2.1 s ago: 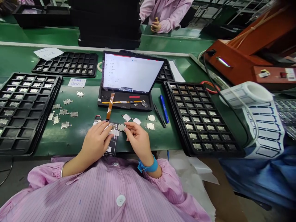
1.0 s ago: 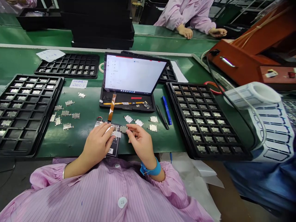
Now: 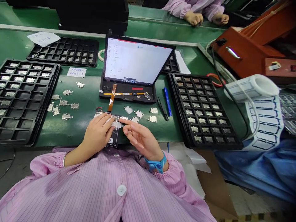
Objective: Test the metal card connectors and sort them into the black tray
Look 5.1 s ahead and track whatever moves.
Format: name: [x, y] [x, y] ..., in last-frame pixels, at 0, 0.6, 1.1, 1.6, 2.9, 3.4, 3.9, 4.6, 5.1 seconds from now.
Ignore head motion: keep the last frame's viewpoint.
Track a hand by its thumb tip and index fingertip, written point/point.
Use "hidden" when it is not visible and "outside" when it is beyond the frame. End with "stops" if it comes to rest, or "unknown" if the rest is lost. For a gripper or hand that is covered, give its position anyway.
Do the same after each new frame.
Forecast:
silver metal card connector: [123, 119] [127, 121] [126, 126] [125, 133] [151, 126] [149, 125] stops
silver metal card connector: [67, 116] [67, 116] [67, 116] [67, 116] hidden hidden hidden [127, 132] [129, 132]
small black test card: hidden hidden hidden [132, 134] [156, 132] [159, 129] [146, 130] [134, 132] [135, 134]
left hand: [113, 126]/[115, 119] [116, 128]/[116, 119] [125, 131]/[125, 133] [127, 129]/[127, 132] unknown
right hand: [130, 125]/[120, 122] [127, 125]/[125, 119] [129, 132]/[131, 138] [131, 135]/[131, 139] [156, 132]/[158, 133] [162, 133]/[160, 130] [148, 132]/[146, 130] [137, 131]/[138, 136] [138, 133]/[139, 138]

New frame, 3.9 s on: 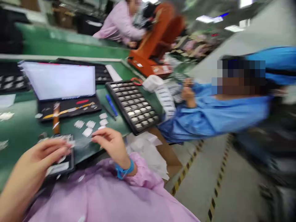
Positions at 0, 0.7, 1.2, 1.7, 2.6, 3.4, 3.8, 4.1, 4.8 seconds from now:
silver metal card connector: hidden [69, 147] [70, 147] [72, 152] [67, 145] [73, 135] [73, 135] [72, 136] [74, 134]
small black test card: [91, 136] [79, 144] [81, 145] [79, 149] [73, 144] hidden hidden hidden hidden
left hand: [72, 147]/[72, 144] [75, 145]/[77, 140] [76, 146]/[78, 140] [78, 150]/[79, 140] [68, 147]/[66, 134] [65, 146]/[66, 138] [65, 146]/[69, 138] [65, 145]/[72, 137] [75, 137]/[77, 132]
right hand: [92, 138]/[92, 136] [80, 142]/[85, 145] [81, 144]/[86, 147] [76, 151]/[84, 153] [74, 144]/[73, 143] [76, 134]/[75, 130] [75, 135]/[74, 130] [75, 135]/[74, 130] [76, 135]/[76, 129]

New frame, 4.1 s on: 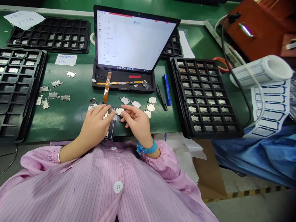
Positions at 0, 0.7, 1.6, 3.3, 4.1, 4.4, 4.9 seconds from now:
left hand: [111, 118]/[117, 113] [120, 113]/[122, 109] [111, 122]/[124, 120] unknown
right hand: [122, 111]/[120, 106] [123, 112]/[122, 105] [124, 115]/[122, 109] [118, 119]/[117, 110] [124, 115]/[122, 109] [127, 110]/[126, 106] [123, 120]/[115, 114]

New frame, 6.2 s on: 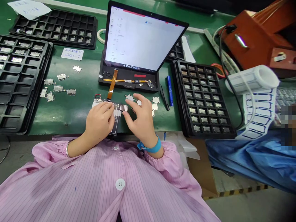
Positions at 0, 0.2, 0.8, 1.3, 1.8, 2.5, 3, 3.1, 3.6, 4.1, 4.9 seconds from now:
silver metal card connector: [123, 108] [125, 108] [128, 122] [125, 96] [121, 98] stops
silver metal card connector: [71, 92] [71, 92] [71, 92] [71, 92] [69, 91] [121, 118] [123, 122] [124, 123] [124, 122] [124, 124] [123, 112]
small black test card: hidden hidden hidden [150, 113] [143, 114] [132, 119] [130, 123] [130, 123] [130, 122] [127, 125] hidden
left hand: [112, 112]/[116, 107] [113, 112]/[117, 108] [128, 121]/[128, 121] [122, 96]/[123, 98] [70, 95]/[69, 90] [125, 122]/[121, 118] [126, 122]/[126, 116] [125, 121]/[126, 115] [125, 121]/[126, 115] [125, 123]/[126, 118] [116, 113]/[118, 107]
right hand: [125, 111]/[125, 102] [126, 110]/[125, 106] [129, 122]/[130, 124] [153, 113]/[150, 116] [147, 115]/[146, 114] [137, 119]/[137, 123] [134, 122]/[134, 128] [134, 122]/[134, 127] [134, 121]/[134, 126] [128, 124]/[129, 128] [126, 112]/[127, 112]

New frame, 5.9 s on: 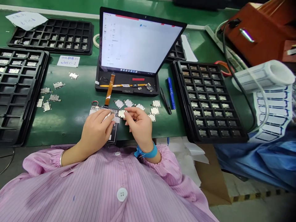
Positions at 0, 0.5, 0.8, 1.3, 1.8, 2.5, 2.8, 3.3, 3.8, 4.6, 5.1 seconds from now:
left hand: [112, 121]/[115, 116] [112, 121]/[117, 115] [112, 121]/[118, 115] [121, 116]/[126, 111] [124, 115]/[127, 113] [122, 119]/[126, 108] [106, 125]/[109, 118] [102, 125]/[108, 121] [103, 125]/[109, 121] [105, 125]/[109, 122] [106, 125]/[112, 122]

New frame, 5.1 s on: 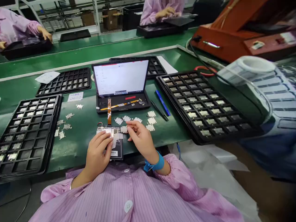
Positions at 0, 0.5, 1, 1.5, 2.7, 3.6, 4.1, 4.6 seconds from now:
silver metal card connector: [124, 129] [123, 131] [123, 129] [122, 130] [128, 147] [134, 134] stops
small black test card: hidden hidden hidden hidden hidden [160, 133] [133, 136] [129, 142]
left hand: [109, 142]/[114, 138] [111, 144]/[115, 140] [113, 144]/[115, 138] [112, 143]/[114, 139] [129, 147]/[127, 147] [119, 131]/[122, 127] [61, 132]/[61, 128] [74, 133]/[68, 129]
right hand: [127, 127]/[125, 123] [127, 136]/[121, 131] [129, 134]/[121, 132] [126, 133]/[122, 129] [131, 147]/[132, 150] [161, 133]/[162, 137] [136, 136]/[136, 138] [129, 142]/[132, 146]

